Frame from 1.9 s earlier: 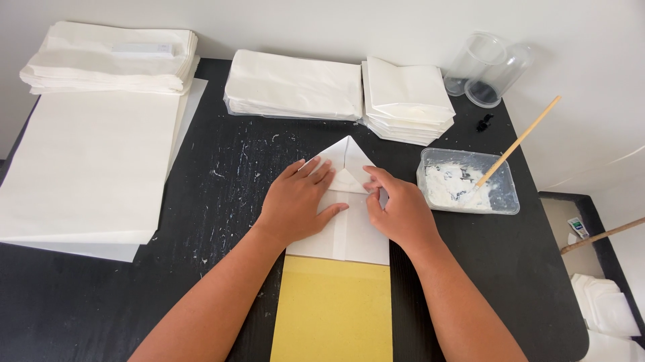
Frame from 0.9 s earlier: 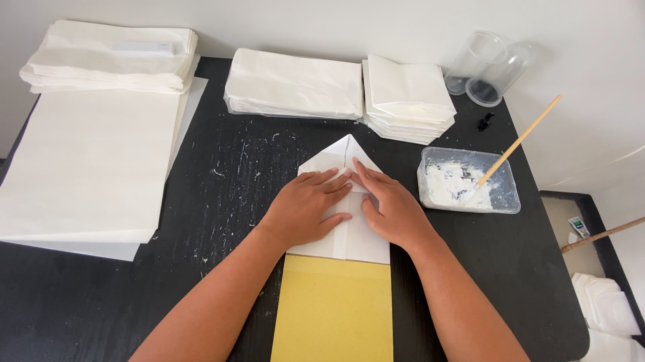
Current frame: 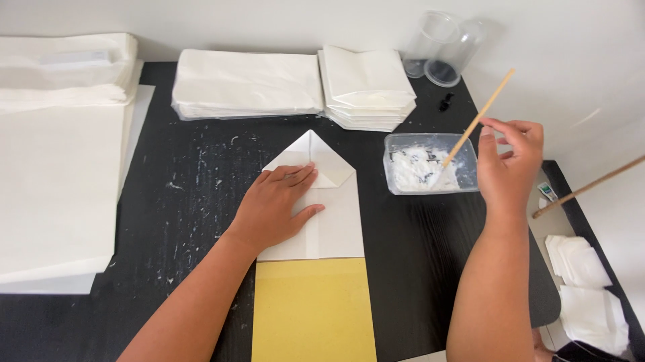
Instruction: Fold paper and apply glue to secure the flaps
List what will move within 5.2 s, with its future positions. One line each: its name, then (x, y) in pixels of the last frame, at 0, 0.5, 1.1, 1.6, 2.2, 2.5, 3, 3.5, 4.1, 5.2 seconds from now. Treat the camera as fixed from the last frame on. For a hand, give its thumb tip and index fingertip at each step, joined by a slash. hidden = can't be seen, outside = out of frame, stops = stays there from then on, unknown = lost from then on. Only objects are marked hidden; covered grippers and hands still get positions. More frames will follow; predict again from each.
long wooden glue brush: (472, 128) (495, 123) (524, 100) (507, 102) (493, 101) (494, 101) (498, 104) (502, 105) (514, 115) (516, 120)
right hand: (487, 132)/(480, 120) (470, 142)/(473, 128) (487, 133)/(529, 107) (449, 134)/(480, 109) (444, 134)/(461, 118) (449, 134)/(462, 118) (447, 134)/(461, 123) (448, 132)/(471, 125) (464, 131)/(474, 124) (463, 138)/(474, 126)

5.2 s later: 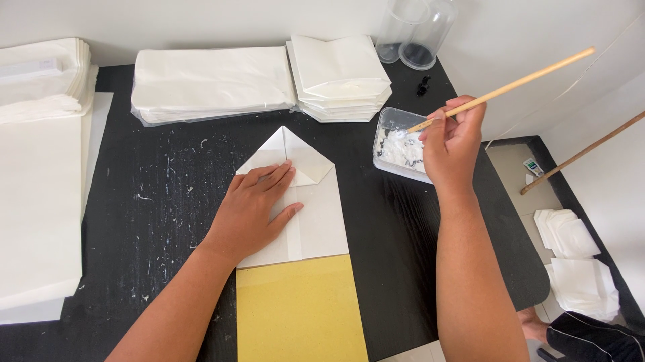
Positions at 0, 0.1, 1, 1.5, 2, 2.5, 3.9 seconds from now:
right hand: (440, 118)/(450, 105) (445, 115)/(455, 102) (443, 113)/(447, 103) (443, 110)/(446, 105) (445, 110)/(449, 105) (439, 112)/(442, 107) (455, 107)/(459, 104)

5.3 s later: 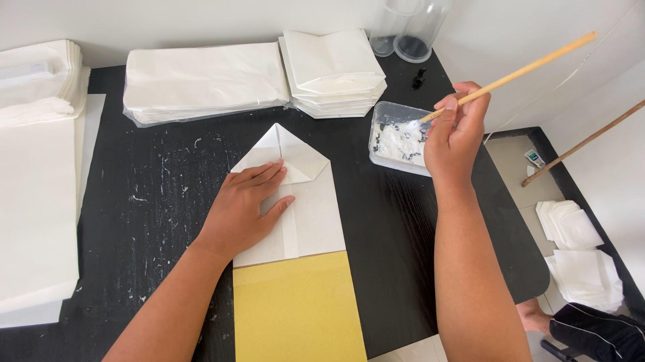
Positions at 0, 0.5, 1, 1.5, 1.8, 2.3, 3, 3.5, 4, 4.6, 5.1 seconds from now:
long wooden glue brush: (499, 82) (465, 83) (402, 96) (475, 90) (474, 88) (437, 127) (420, 148) (425, 169) (425, 171) (420, 182) (430, 117)
clear plastic glue tub: (409, 140) (389, 158) (384, 197) (381, 177) (359, 174) (313, 179) (314, 179) (319, 182) (323, 186) (317, 179) (321, 184)
left hand: (290, 198)/(286, 170) (301, 202)/(301, 174) (368, 235)/(344, 173) (332, 207)/(330, 209) (326, 239)/(317, 192) (311, 216)/(268, 159) (312, 214)/(282, 169) (316, 219)/(281, 168) (320, 227)/(290, 168) (316, 220)/(279, 158) (318, 227)/(275, 163)
right hand: (453, 101)/(455, 86) (427, 110)/(421, 105) (375, 136)/(368, 134) (460, 101)/(435, 104) (453, 106)/(423, 104) (384, 149)/(375, 153) (350, 180)/(349, 185) (380, 177)/(373, 176) (383, 180)/(374, 175) (373, 182)/(357, 178) (422, 114)/(412, 123)

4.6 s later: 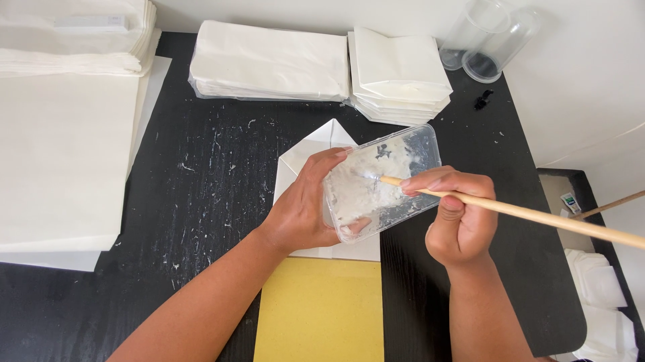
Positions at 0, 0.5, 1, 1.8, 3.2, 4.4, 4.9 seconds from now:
long wooden glue brush: (507, 209) (514, 141) (518, 133) (522, 147) (445, 199) (443, 191) (442, 193)
clear plastic glue tub: (382, 182) (388, 188) (430, 203) (455, 173) stops
left hand: (369, 223)/(348, 154) (371, 230)/(346, 157) (393, 277)/(384, 167) (332, 186)/(315, 126) (387, 243)/(367, 185) (385, 254)/(370, 188) (385, 254)/(370, 188)
right hand: (453, 198)/(431, 190) (508, 137)/(490, 144) (497, 133)/(487, 146) (538, 137)/(523, 144) (376, 184)/(393, 174) (377, 176)/(393, 169) (376, 177)/(391, 168)

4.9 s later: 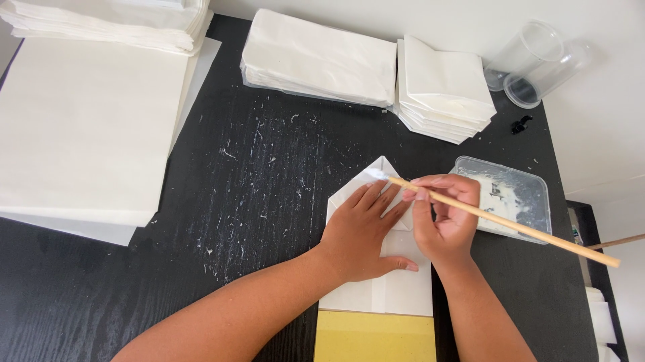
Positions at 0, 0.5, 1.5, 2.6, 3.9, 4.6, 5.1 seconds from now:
white folded paper bag: (379, 239) (379, 239) (379, 239) (379, 239) (358, 230) stops
yellow cardboard template: (375, 338) (375, 338) (375, 338) (375, 338) (327, 329) stops
long wooden glue brush: (489, 216) (494, 204) (507, 189) (499, 191) (510, 192) (501, 193) (522, 196)
left hand: (419, 269)/(406, 200) (419, 269)/(407, 200) (421, 271)/(408, 199) (420, 272)/(408, 200) (390, 271)/(398, 193) stops
right hand: (419, 190)/(437, 184) (427, 184)/(444, 178) (451, 173)/(462, 175) (438, 171)/(454, 172) (449, 174)/(463, 170) (440, 174)/(453, 169) (454, 175)/(466, 171)

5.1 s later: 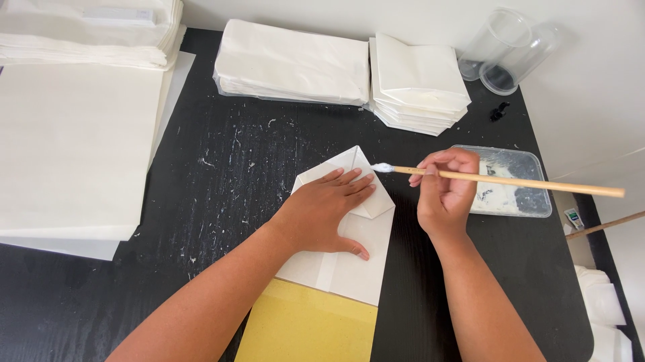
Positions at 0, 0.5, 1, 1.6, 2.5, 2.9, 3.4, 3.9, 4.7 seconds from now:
long wooden glue brush: (496, 180) (489, 173) (499, 178) (491, 181) (483, 184) (496, 183) (470, 168) (481, 161) (481, 168)
right hand: (431, 165)/(441, 160) (426, 161)/(433, 158) (431, 166)/(437, 162) (429, 166)/(435, 162) (422, 164)/(428, 160) (427, 172)/(431, 168) (414, 156)/(420, 159) (422, 154)/(430, 162) (423, 159)/(430, 168)

